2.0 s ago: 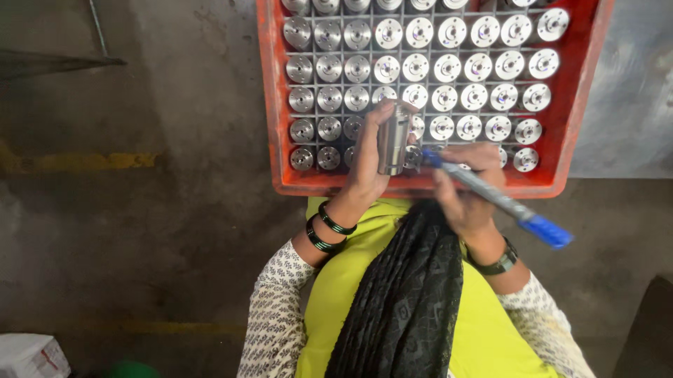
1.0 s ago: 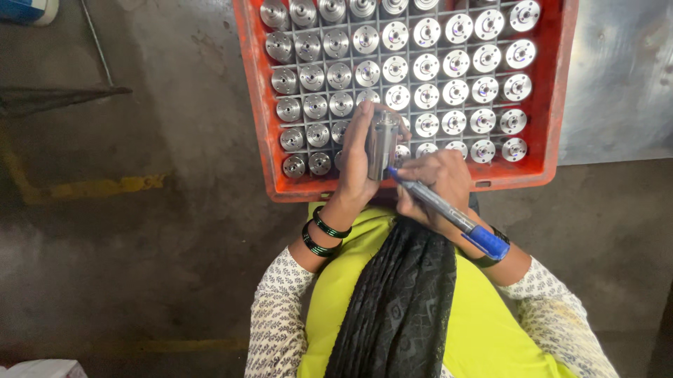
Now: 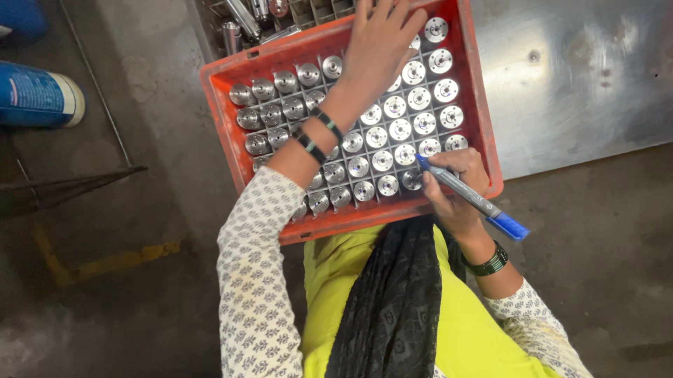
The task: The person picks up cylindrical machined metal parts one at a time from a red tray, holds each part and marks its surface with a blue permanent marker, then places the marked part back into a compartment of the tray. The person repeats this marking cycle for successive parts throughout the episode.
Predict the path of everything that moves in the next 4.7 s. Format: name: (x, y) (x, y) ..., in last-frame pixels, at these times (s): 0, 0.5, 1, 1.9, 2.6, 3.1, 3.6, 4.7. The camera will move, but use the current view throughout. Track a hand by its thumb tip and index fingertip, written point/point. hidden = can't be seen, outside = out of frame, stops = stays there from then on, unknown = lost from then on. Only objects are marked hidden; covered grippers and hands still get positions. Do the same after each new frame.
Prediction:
blue permanent marker: (471, 196) (470, 196) (496, 186) (432, 211) (481, 195) (471, 198) (471, 196) (439, 209)
cylindrical machined metal part: (411, 42) (398, 25) (356, 163) (358, 179) (370, 157) hidden hidden hidden
cylindrical machined metal part: (435, 29) (435, 29) (435, 29) (435, 29) (435, 29) (435, 29) (428, 25) (368, 173)
left hand: (409, 49)/(416, 14) (392, 25)/(368, 14) (337, 140)/(355, 141) (345, 154)/(359, 150) (381, 138)/(371, 125) unknown
right hand: (426, 170)/(436, 161) (424, 170)/(434, 161) (438, 171)/(452, 162) (381, 194)/(390, 184) (422, 175)/(436, 166) (424, 172)/(438, 163) (424, 171)/(439, 163) (388, 189)/(397, 181)

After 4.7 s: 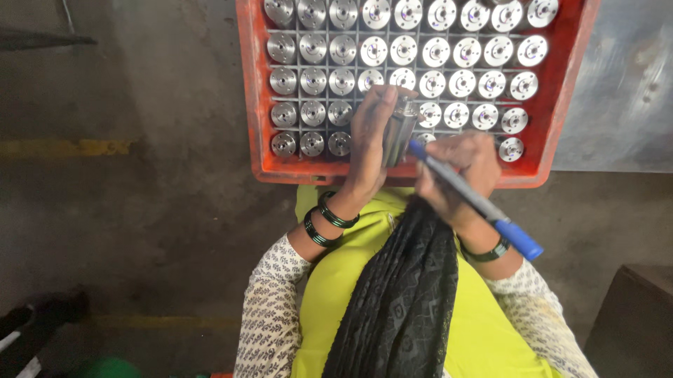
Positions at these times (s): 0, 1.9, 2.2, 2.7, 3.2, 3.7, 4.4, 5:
blue permanent marker: (474, 200) outside (552, 30) (571, 29) (537, 178) (482, 182) (476, 183) (541, 175)
cylindrical machined metal part: (397, 132) outside stops
cylindrical machined metal part: hidden hidden hidden outside (409, 102) (398, 126) (397, 124) (497, 57)
left hand: (389, 97)/(404, 101) outside outside outside (397, 62)/(420, 73) (402, 100)/(407, 93) (382, 88)/(400, 89) (502, 86)/(499, 33)
right hand: (417, 159)/(436, 153) outside (558, 7)/outside (520, 31)/outside (495, 166)/(510, 126) (427, 148)/(441, 138) (419, 151)/(434, 142) (486, 139)/(506, 130)

